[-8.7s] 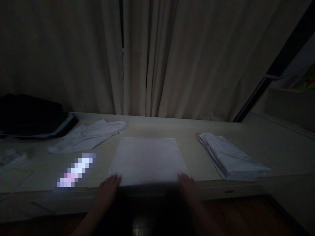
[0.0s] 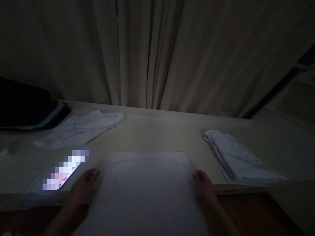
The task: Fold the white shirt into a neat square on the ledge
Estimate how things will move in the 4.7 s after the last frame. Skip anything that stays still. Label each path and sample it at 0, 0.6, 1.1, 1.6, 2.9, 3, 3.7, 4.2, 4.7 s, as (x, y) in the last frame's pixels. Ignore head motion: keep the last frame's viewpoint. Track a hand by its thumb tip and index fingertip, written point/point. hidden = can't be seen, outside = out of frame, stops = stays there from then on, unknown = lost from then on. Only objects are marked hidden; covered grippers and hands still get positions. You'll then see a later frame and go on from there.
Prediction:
white shirt: (147, 195) (146, 182) (147, 186) (147, 182) (147, 180) stops
left hand: (101, 167)/(99, 167) (117, 148)/(115, 151) unknown
right hand: (194, 174)/(195, 172) (183, 152)/(182, 154) (183, 152)/(183, 155) (182, 149)/(181, 146) (154, 150)/(153, 152) (154, 150)/(152, 151) (152, 150)/(151, 149) (152, 150)/(151, 151) (153, 152)/(152, 152)

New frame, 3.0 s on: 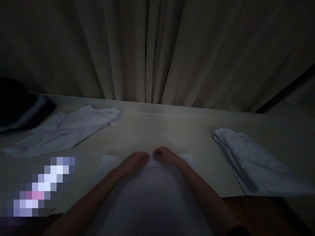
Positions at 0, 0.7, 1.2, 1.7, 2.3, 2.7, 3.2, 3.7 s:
left hand: (147, 158)/(147, 162) (149, 156)/(149, 158) (149, 156)/(148, 158) (148, 155)/(146, 159) (149, 154)/(148, 156) unknown
right hand: (155, 156)/(153, 158) (152, 156)/(151, 155) (152, 156)/(151, 157) (154, 158)/(153, 158) (155, 155)/(153, 157) (155, 154)/(152, 155) (170, 163)/(169, 158) (161, 164)/(161, 156)

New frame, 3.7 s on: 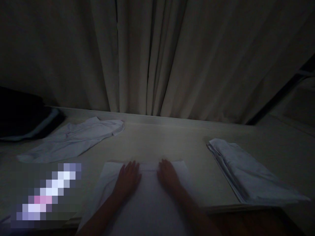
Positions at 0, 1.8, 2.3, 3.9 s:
white shirt: (144, 201) (146, 229) (143, 232) (147, 221)
left hand: (138, 174)/(137, 165) outside outside unknown
right hand: (159, 172)/(159, 164) outside outside outside

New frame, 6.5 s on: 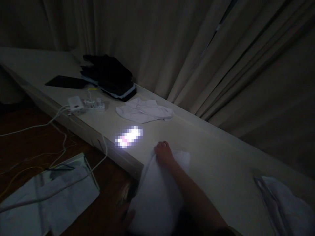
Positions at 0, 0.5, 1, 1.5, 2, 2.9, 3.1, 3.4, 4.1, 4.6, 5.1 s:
white shirt: (158, 195) (158, 186) (155, 182) (157, 177) (158, 176) (220, 175) (222, 175) (245, 141) (196, 167) (197, 172) (195, 183)
right hand: (157, 152)/(155, 151) (177, 144)/(177, 141) (180, 148)/(178, 153) (190, 152)/(191, 157) (187, 201)/(184, 201) (255, 165)/(254, 168) (254, 158)/(253, 160) (286, 141)/(283, 142) (214, 211)/(217, 201) (215, 210)/(212, 201) (212, 231)/(212, 218)

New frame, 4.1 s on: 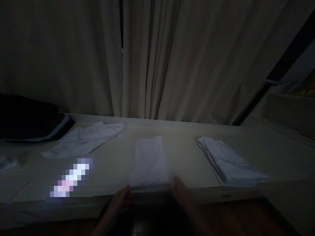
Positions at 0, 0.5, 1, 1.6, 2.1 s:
white shirt: (149, 163) (152, 166) (156, 176) stops
left hand: (130, 183)/(132, 190) (134, 185)/(132, 188) (147, 150)/(145, 153) (145, 151)/(143, 147) unknown
right hand: (172, 187)/(174, 178) (172, 186)/(171, 180) (177, 203)/(177, 193) (178, 202)/(177, 193) (177, 196)/(174, 194)

